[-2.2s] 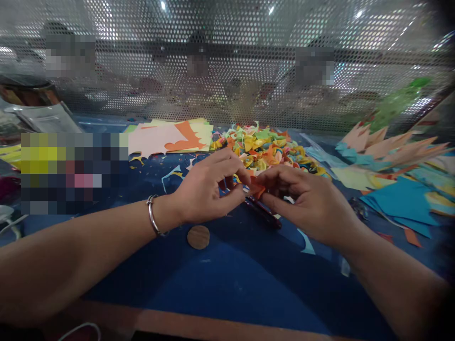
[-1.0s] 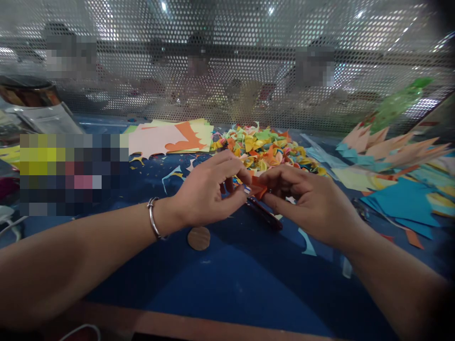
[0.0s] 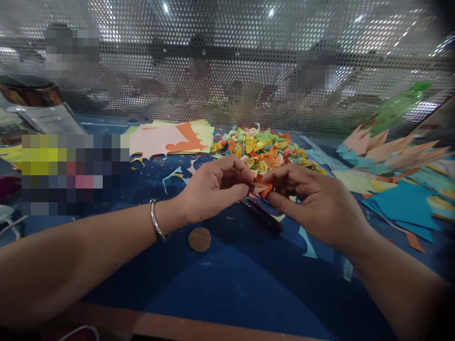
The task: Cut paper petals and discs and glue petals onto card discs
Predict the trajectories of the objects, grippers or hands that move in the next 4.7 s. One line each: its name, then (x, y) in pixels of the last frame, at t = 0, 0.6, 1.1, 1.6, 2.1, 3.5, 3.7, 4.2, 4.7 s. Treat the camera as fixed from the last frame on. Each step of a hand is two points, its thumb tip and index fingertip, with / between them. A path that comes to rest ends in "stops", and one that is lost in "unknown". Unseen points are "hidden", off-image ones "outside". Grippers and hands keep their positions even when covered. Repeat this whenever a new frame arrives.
left hand: (250, 192)/(248, 183) (250, 195)/(252, 189) (248, 194)/(253, 188) (247, 189)/(254, 190) (246, 187)/(258, 186) (250, 193)/(255, 193) (250, 192)/(253, 193) (247, 191)/(248, 197) (247, 193)/(250, 197)

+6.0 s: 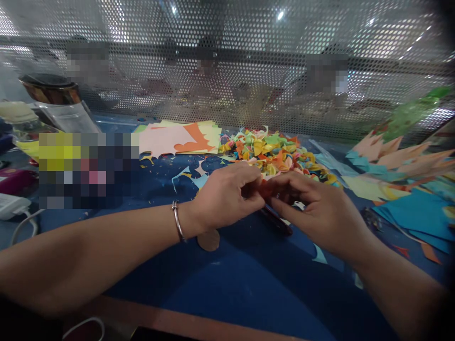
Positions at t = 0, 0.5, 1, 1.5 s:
left hand: (253, 193)/(253, 197) (257, 197)/(255, 198) (262, 200)/(256, 199) (261, 198)/(256, 198)

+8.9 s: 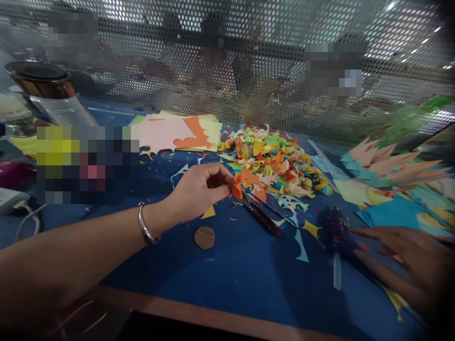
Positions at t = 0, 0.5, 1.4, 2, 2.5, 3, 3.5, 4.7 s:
small orange paper flower: (237, 189) (234, 186) (233, 185) (232, 186) (231, 185) (233, 184) (242, 197) (244, 199)
left hand: (234, 192)/(232, 188) (228, 189)/(231, 188) (229, 186)/(232, 187) (225, 186)/(230, 186) (227, 185)/(230, 186) (223, 187)/(228, 187) (236, 204)/(234, 202) (245, 210)/(234, 203)
right hand: (349, 248)/(346, 234) (241, 204)/(240, 203) (237, 204)/(237, 208) (240, 203)/(239, 207) (234, 205)/(231, 205) (246, 201)/(242, 203) (260, 193)/(260, 194) (254, 197)/(252, 198)

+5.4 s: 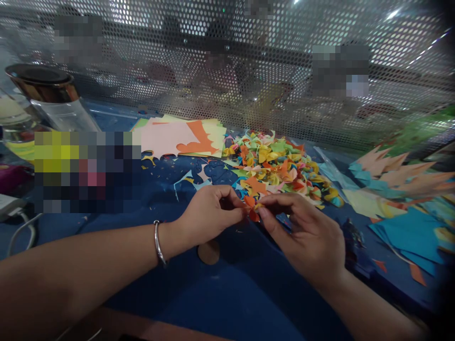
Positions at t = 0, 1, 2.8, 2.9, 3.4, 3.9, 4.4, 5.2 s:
pale pink paper sheet: (166, 137) (166, 137) (166, 137) (166, 137) (166, 137) (166, 137) (166, 137) (156, 137)
yellow paper scrap: hidden hidden hidden hidden (211, 210) (217, 220) (231, 233) (231, 233)
left hand: (247, 218)/(239, 213) (239, 195)/(242, 195) (275, 241)/(293, 245) (240, 209)/(250, 208) (209, 211)/(220, 185) (220, 202)/(230, 192) (220, 167)/(228, 161) (195, 137)/(195, 131)

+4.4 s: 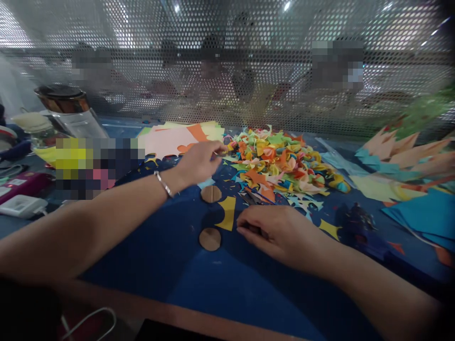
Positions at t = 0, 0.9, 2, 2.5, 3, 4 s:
pale pink paper sheet: (167, 142) (157, 141) (283, 112) (258, 130) (265, 143) (196, 110)
left hand: (217, 161)/(225, 155) (194, 138)/(194, 134) unknown
right hand: (242, 228)/(240, 234) (244, 218)/(242, 224) (302, 159)/(308, 161) (281, 167)/(282, 169) (267, 174)/(269, 178) (209, 225)/(200, 206)

